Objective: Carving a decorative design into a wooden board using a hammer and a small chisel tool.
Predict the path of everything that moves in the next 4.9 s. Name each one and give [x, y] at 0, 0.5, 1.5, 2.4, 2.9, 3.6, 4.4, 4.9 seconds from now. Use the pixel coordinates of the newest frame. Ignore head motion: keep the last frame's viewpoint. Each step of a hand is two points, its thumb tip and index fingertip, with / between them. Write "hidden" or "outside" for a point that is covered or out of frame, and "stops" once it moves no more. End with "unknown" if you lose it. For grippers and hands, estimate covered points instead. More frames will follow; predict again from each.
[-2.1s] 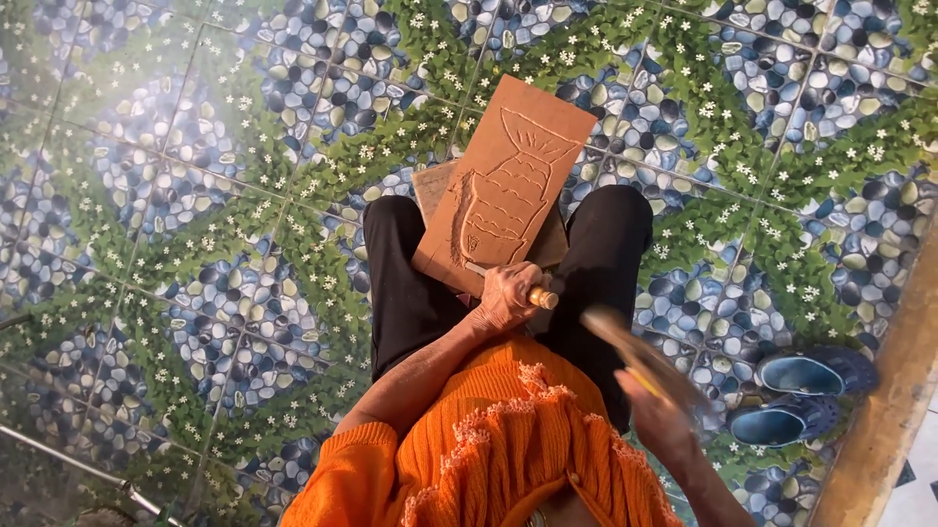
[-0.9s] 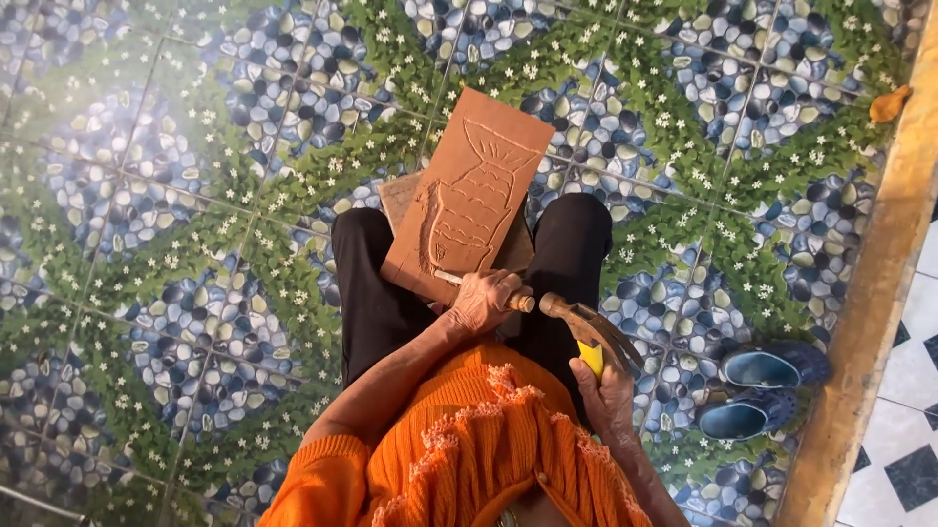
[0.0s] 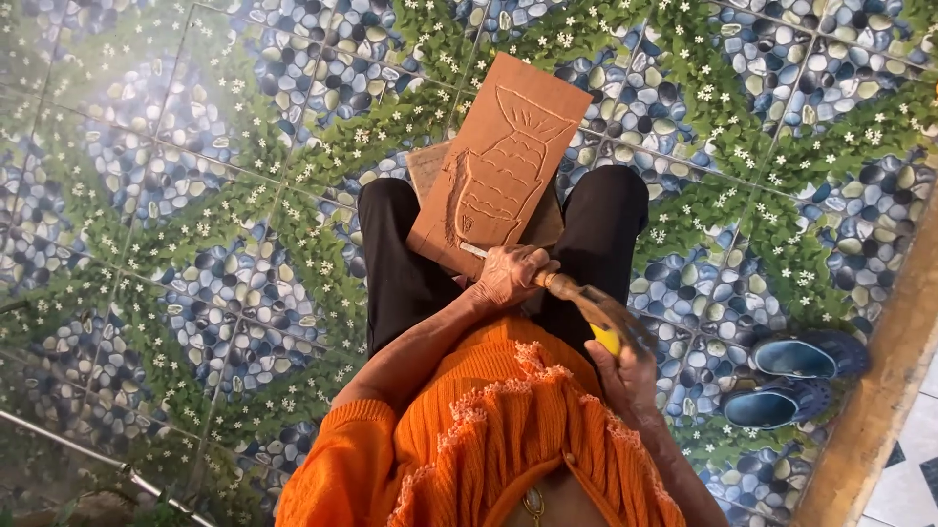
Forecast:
claw hammer with yellow and black handle: [605, 337] [636, 354] [680, 366] [632, 321] [597, 305] [586, 297] [608, 299] [609, 302]
small wooden-handled chisel: [509, 265] [509, 266] [509, 265] [499, 263] [391, 235] [392, 279] [516, 283] [508, 273]
left hand: [556, 267]/[539, 268] [550, 273]/[536, 269] [545, 261]/[529, 265] [544, 259]/[520, 266] [432, 225]/[415, 217] [437, 273]/[416, 242] [557, 295]/[541, 292] [553, 280]/[535, 279]
right hand: [590, 331]/[602, 308] [612, 356]/[613, 337] [641, 367]/[643, 380] [613, 330]/[615, 363] [585, 321]/[591, 325] [573, 314]/[580, 322] [593, 312]/[592, 337] [592, 315]/[595, 335]

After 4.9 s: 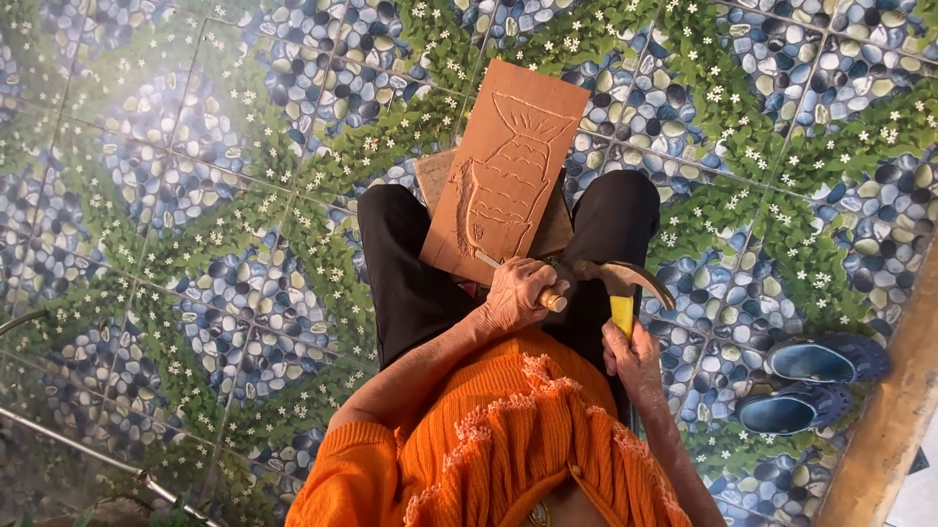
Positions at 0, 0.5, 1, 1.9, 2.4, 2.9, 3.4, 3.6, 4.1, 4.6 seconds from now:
claw hammer with yellow and black handle: [623, 309] [624, 307] [647, 350] [622, 330] [628, 322] [632, 320] [635, 300] [609, 300] stops
small wooden-handled chisel: [520, 281] [520, 276] [514, 266] [516, 264] [518, 266] [518, 267] [491, 222] [442, 147] [455, 115] [452, 129]
left hand: [566, 287]/[548, 286] [564, 280]/[548, 280] [553, 260]/[534, 269] [554, 258]/[536, 268] [557, 258]/[539, 268] [557, 261]/[541, 270] [531, 216]/[526, 213] [481, 130]/[472, 120] [480, 120]/[470, 102] [490, 107]/[481, 109]
right hand: [606, 322]/[609, 342] [607, 321]/[609, 341] [636, 358]/[632, 359] [623, 343]/[622, 321] [614, 337]/[613, 310] [619, 335]/[621, 325] [616, 317]/[619, 332] [596, 315]/[600, 328] [587, 316]/[597, 311] [593, 316]/[602, 326]

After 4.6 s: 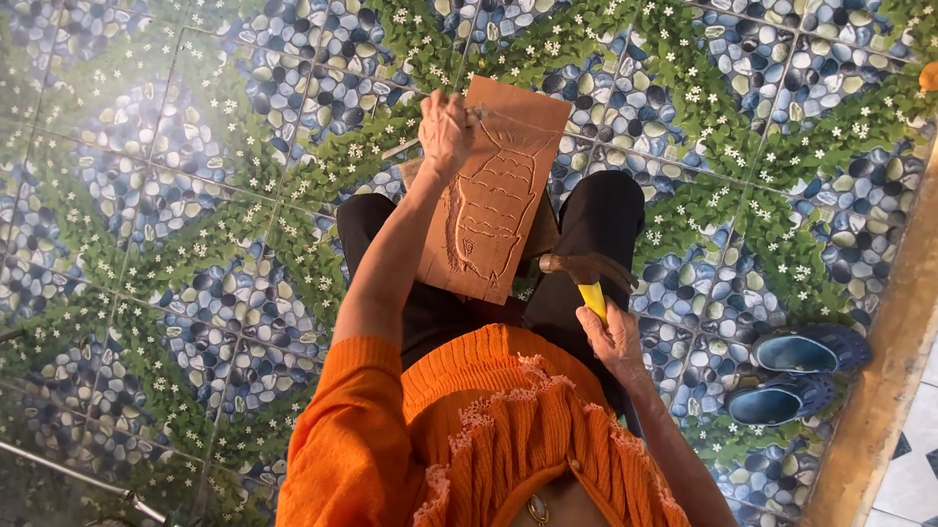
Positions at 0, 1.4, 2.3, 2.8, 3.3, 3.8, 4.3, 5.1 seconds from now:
claw hammer with yellow and black handle: [592, 296] [599, 299] [693, 353] [679, 347] [620, 333] [618, 335] [628, 331] [612, 326]
small wooden-handled chisel: [435, 133] [510, 283] [513, 281] [514, 279] [513, 278] stops
left hand: [472, 110]/[464, 112] [555, 281]/[537, 283] [551, 272]/[533, 283] [554, 271]/[534, 281] [551, 270]/[539, 278] [552, 274]/[547, 269] stops
right hand: [583, 313]/[592, 324] [586, 311]/[593, 332] [652, 350]/[645, 344] [650, 351]/[647, 337] [625, 346]/[631, 349] [612, 349]/[616, 328] [618, 348]/[618, 361] [605, 337]/[614, 369]

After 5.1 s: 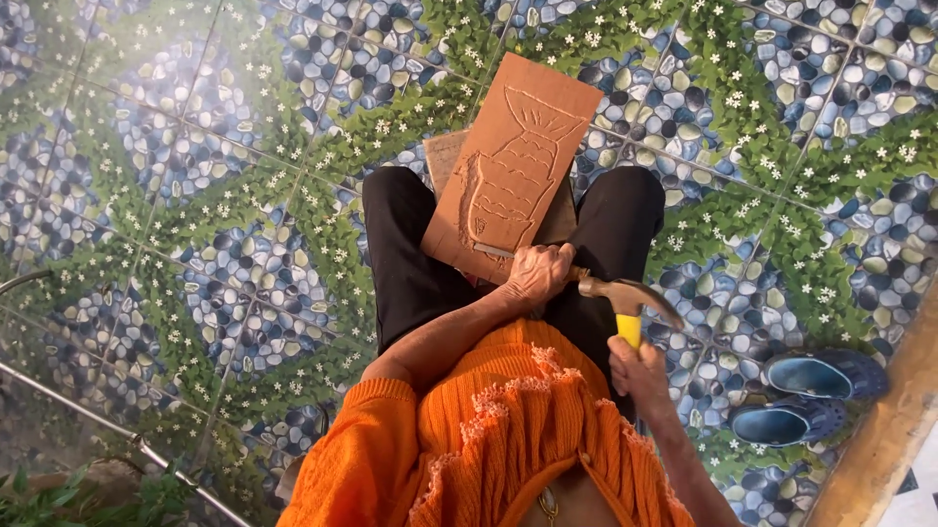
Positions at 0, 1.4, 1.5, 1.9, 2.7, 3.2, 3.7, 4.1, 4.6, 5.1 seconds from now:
claw hammer with yellow and black handle: [629, 326] [689, 330] [669, 328] [666, 324] [634, 320] [644, 323] [648, 316] [640, 322] stops
small wooden-handled chisel: [531, 262] [532, 264] [534, 263] [534, 263] [534, 265] [537, 267] [532, 266] [445, 220] [444, 238] [447, 250]
left hand: [571, 271]/[562, 263] [571, 269]/[562, 262] [570, 268]/[561, 262] [567, 269]/[561, 262] [565, 270]/[561, 264] [564, 266]/[561, 265] [564, 264]/[563, 256] [506, 213]/[480, 221] [485, 248]/[474, 236] [480, 264]/[486, 248]
right hand: [619, 337]/[625, 369] [666, 331]/[660, 369] [649, 331]/[647, 365] [650, 328]/[649, 365] [639, 326]/[639, 361] [633, 328]/[635, 367] [628, 328]/[641, 359] [621, 328]/[632, 360] [622, 327]/[619, 352] [620, 323]/[620, 353]

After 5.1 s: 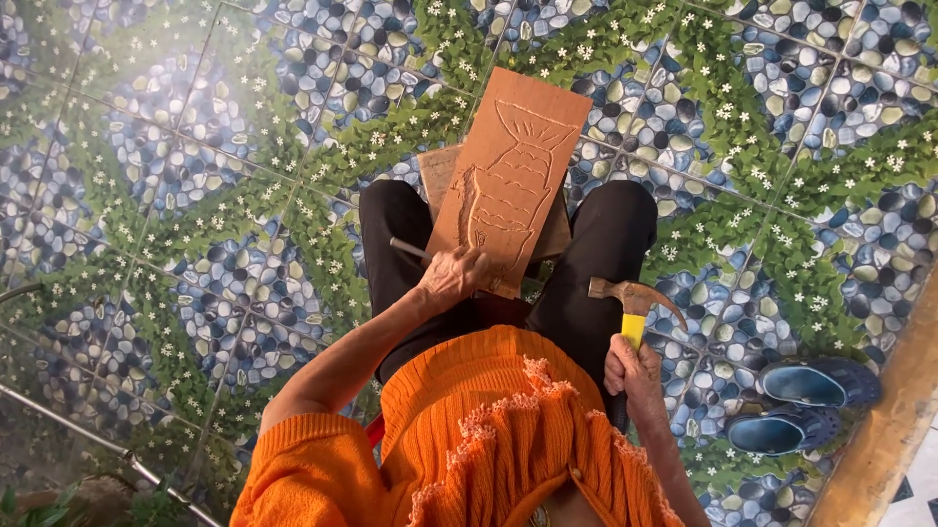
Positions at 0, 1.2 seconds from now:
small wooden-handled chisel: [443, 261] [421, 249]
left hand: [476, 275]/[482, 259] [467, 245]/[457, 253]

